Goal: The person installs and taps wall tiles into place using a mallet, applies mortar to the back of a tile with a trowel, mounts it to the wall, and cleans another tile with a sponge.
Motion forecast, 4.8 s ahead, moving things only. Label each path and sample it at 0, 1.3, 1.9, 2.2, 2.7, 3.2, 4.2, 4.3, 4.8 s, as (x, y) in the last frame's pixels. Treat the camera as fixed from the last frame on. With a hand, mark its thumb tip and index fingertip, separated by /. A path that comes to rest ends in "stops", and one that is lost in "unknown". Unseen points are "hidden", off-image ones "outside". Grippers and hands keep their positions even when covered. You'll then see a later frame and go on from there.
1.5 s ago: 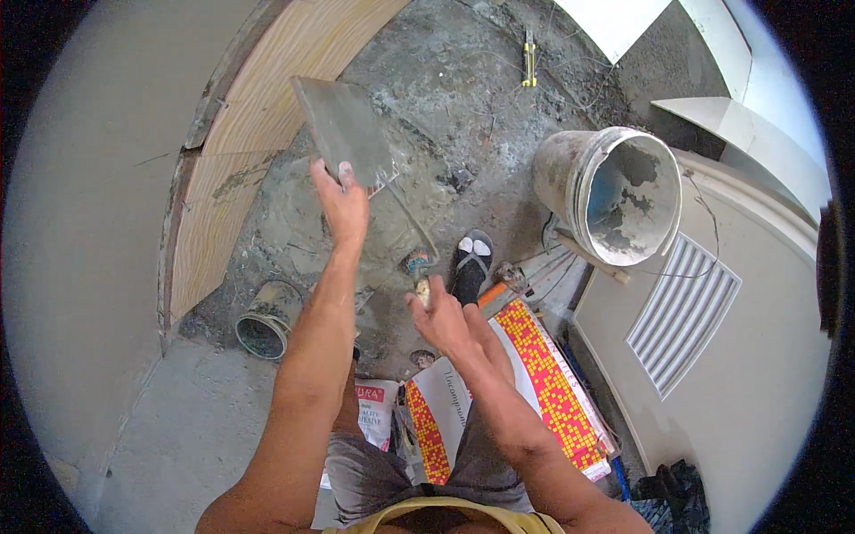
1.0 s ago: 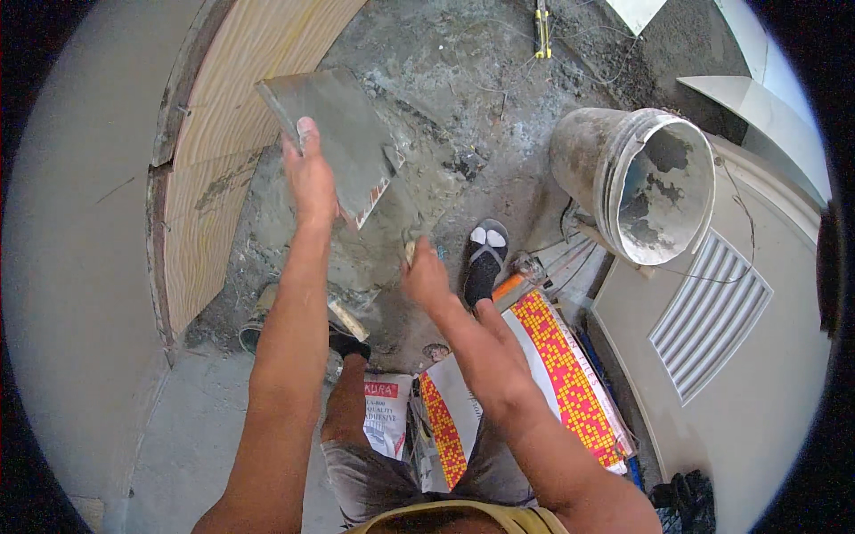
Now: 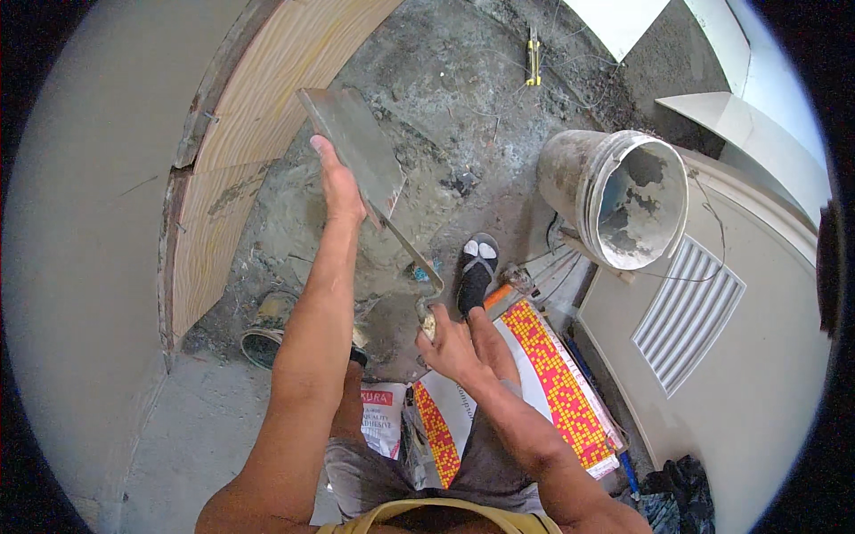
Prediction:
wood-grain ceramic tile: (355, 150) (352, 153) (349, 153) (349, 155) (351, 190) (355, 188) (353, 187) (359, 184) (363, 183)
pointed trowel with wooden handle: (430, 278) (416, 229) (409, 188) (410, 179) (466, 242) (401, 265) (419, 252) (428, 228) (423, 213)
left hand: (312, 139)/(342, 132) (309, 139)/(325, 129) (312, 141)/(320, 132) (386, 202)/(361, 182) (337, 206)/(332, 193) (316, 165)/(300, 163) (337, 171)/(322, 170) (341, 162)/(327, 160) (339, 156)/(329, 154)
right hand: (421, 335)/(432, 311) (407, 267)/(419, 250) (400, 227)/(414, 208) (397, 224)/(413, 205) (451, 292)/(463, 273) (437, 316)/(446, 299) (434, 301)/(444, 285) (430, 268)/(439, 254) (426, 259)/(436, 241)

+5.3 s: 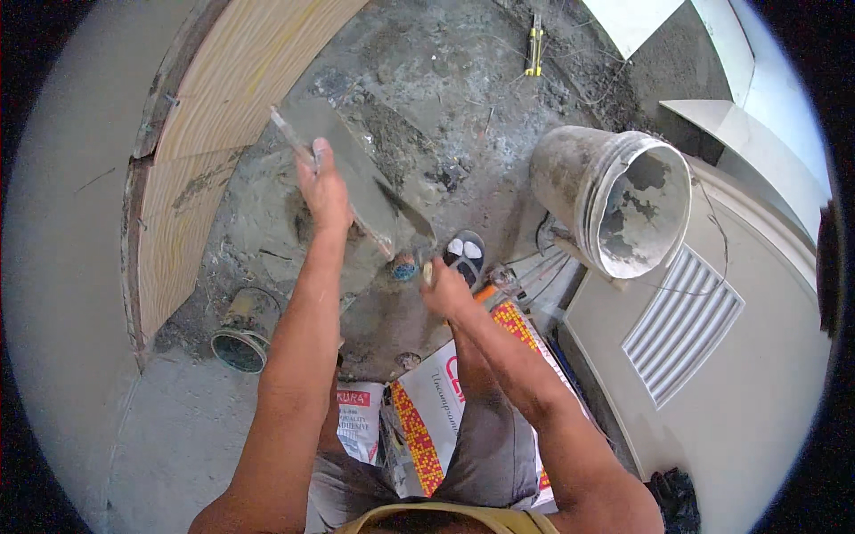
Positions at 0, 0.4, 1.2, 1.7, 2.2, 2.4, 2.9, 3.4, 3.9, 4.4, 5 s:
wood-grain ceramic tile: (341, 171) (337, 171) (331, 167) (327, 165) (321, 171) (316, 175) (319, 163) (329, 168) (339, 173) (289, 296) (295, 439)
pointed trowel with wooden handle: (422, 232) (412, 217) (372, 221) (377, 213) (364, 189) (364, 188) (356, 190) (385, 171) (417, 187) (400, 190) (426, 229)
left hand: (318, 141)/(305, 137) (312, 142)/(299, 136) (296, 179)/(309, 163) (304, 179)/(304, 170) (303, 180)/(300, 169) (296, 182)/(295, 169) (311, 174)/(301, 161) (331, 164)/(312, 152) (347, 175)/(339, 170) (281, 334)/(274, 313) (257, 489)/(262, 441)
right hand: (426, 286)/(434, 263) (418, 270)/(428, 247) (380, 261)/(393, 263) (383, 251)/(398, 256) (368, 225)/(384, 231) (366, 216)/(382, 224) (356, 222)/(373, 227) (391, 192)/(410, 205) (413, 204)/(421, 207) (410, 213)/(417, 218) (455, 406)/(397, 354)

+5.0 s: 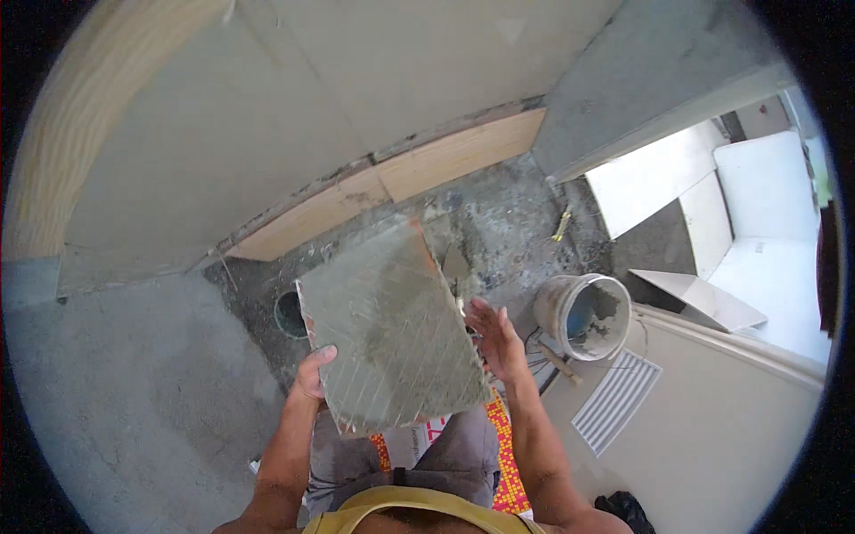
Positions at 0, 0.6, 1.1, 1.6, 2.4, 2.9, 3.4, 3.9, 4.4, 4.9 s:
wood-grain ceramic tile: (390, 328) (475, 338) (476, 287) (489, 318) (518, 278) (378, 323) (89, 248) (61, 202) (77, 197) (87, 185)
left hand: (330, 352)/(346, 333) (413, 348)/(415, 317) (453, 297)/(445, 285) (452, 332)/(478, 315) (480, 320)/(514, 280) (409, 384)/(388, 348) (162, 293)/(166, 267) (120, 225)/(125, 217) (135, 212)/(137, 213) (145, 202)/(147, 205)
right hand: (503, 306)/(473, 300) (552, 267)/(542, 263) (581, 317)/(572, 321) (540, 311)/(541, 309) (582, 302)/(571, 310) (413, 314)/(409, 303) (25, 305)/(32, 258) unknown

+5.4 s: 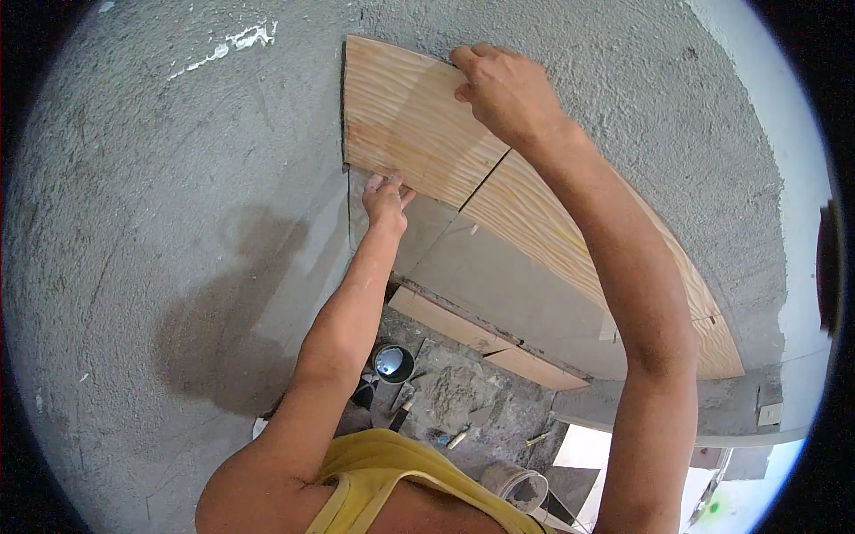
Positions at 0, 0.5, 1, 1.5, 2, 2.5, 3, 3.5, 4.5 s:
left hand: (399, 173)/(387, 170) (402, 172)/(392, 167) (401, 170)/(397, 167) (403, 176)/(399, 164) (402, 175)/(394, 163) (400, 174)/(394, 160) (397, 171)/(393, 159) (398, 172)/(395, 161) (405, 155)/(367, 149)

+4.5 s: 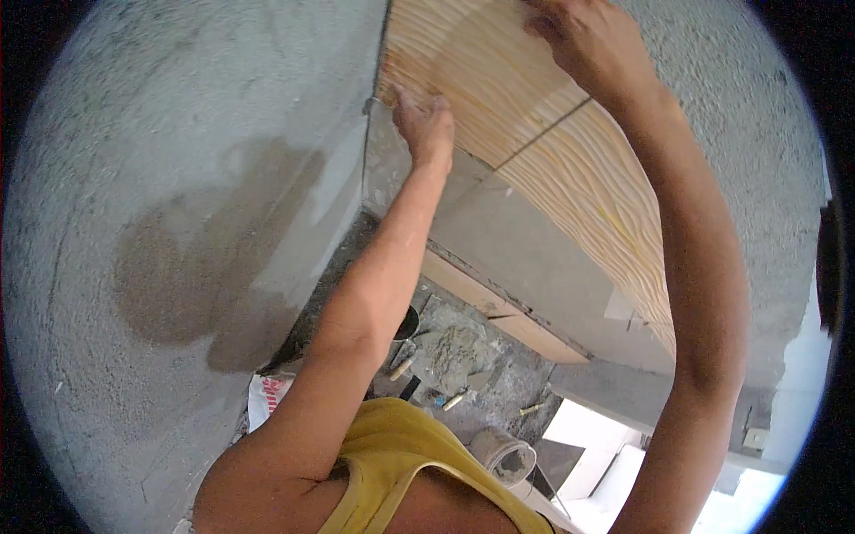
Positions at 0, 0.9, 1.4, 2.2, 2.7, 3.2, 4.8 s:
wood-grain ceramic tile: (478, 73) (465, 65) (466, 65) (466, 71) (456, 66) (462, 39) (393, 344)
left hand: (441, 99)/(396, 89) (454, 75)/(395, 88) (450, 75)/(395, 89) (444, 79)/(391, 89) (436, 69)/(382, 79) (328, 142)/(416, 146) (376, 365)/(367, 349)
right hand: (541, 20)/outside (530, 33)/(540, 20) (532, 27)/(534, 18) (509, 29)/(527, 17) (499, 19)/(514, 9) (586, 45)/(600, 24) (411, 418)/(411, 420)

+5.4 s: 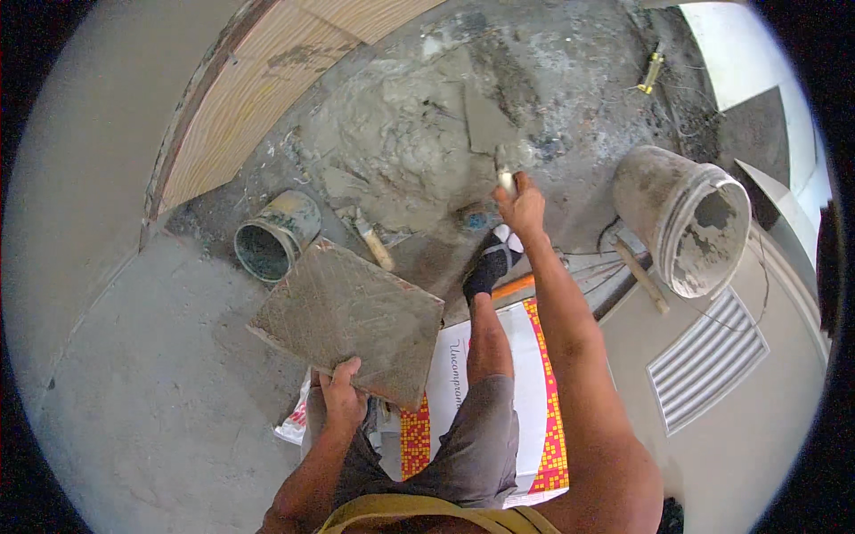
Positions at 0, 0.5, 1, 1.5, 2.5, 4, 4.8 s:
wood-grain ceramic tile: (350, 320) (457, 106) (507, 81) (501, 74) (496, 73) (474, 247) (411, 282)
pointed trowel with wooden handle: (494, 147) (624, 249) (622, 233) (571, 181) (557, 174) (532, 152) (532, 152)
left hand: (357, 369)/(348, 356) (468, 126)/(449, 118) (520, 81)/(500, 67) (511, 80)/(497, 59) (501, 82)/(480, 55) (429, 274)/(408, 254) (389, 284)/(360, 234)
right hand: (503, 194)/(517, 182) (531, 262)/(546, 253) (524, 270)/(541, 256) (508, 225)/(526, 213) (515, 225)/(530, 212) (621, 221)/(627, 215) (429, 241)/(444, 157)

